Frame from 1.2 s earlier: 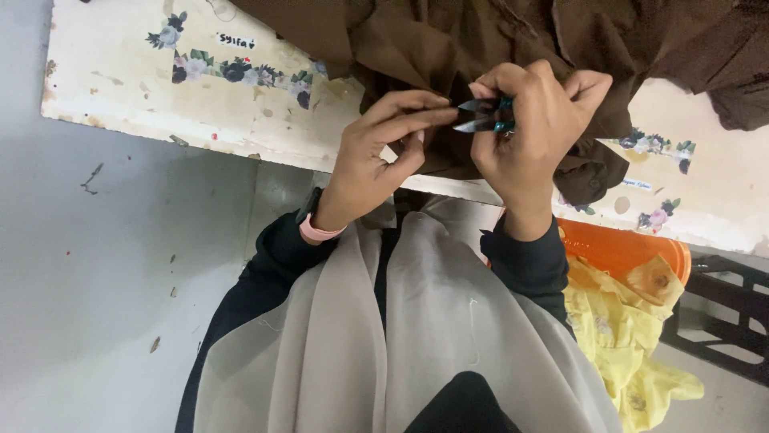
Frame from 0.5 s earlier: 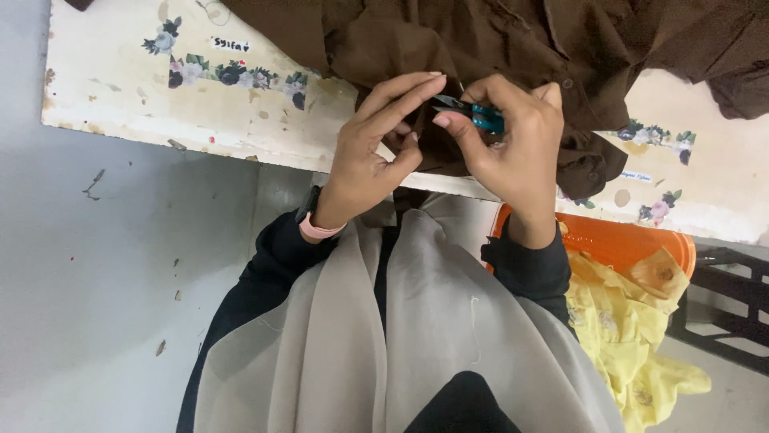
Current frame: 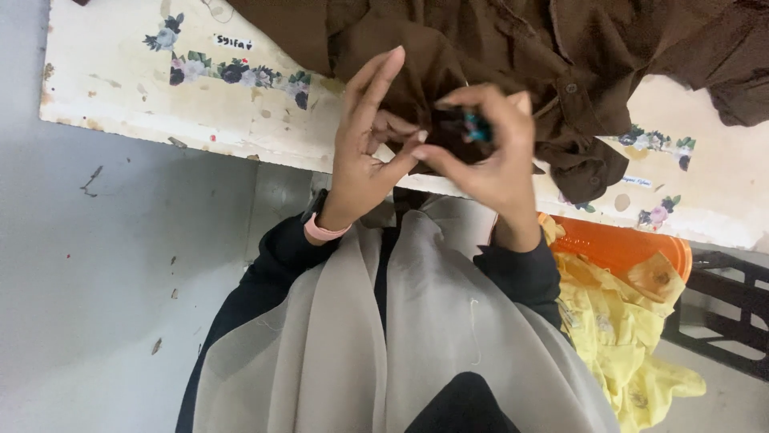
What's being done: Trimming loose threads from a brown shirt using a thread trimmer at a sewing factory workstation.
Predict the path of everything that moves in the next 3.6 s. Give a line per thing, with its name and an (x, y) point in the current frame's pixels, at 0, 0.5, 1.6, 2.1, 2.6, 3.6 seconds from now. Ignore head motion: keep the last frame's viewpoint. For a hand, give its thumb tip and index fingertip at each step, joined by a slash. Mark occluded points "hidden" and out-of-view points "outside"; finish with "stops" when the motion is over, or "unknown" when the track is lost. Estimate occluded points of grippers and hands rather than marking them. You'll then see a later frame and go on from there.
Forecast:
teal and black thread trimmer: (466, 123) (407, 187) (457, 130) (453, 127) (484, 128) (472, 126)
brown shirt: (505, 58) (486, 63) (503, 54) stops
left hand: (423, 133)/(398, 61) (272, 129)/(246, 110) (415, 133)/(380, 76) (416, 131)/(381, 81) (431, 132)/(433, 124) (433, 123)/(433, 116)
right hand: (418, 138)/(447, 118) (414, 136)/(408, 156) (438, 130)/(452, 119) (441, 128)/(451, 122) (451, 121)/(455, 135) (448, 128)/(465, 110)

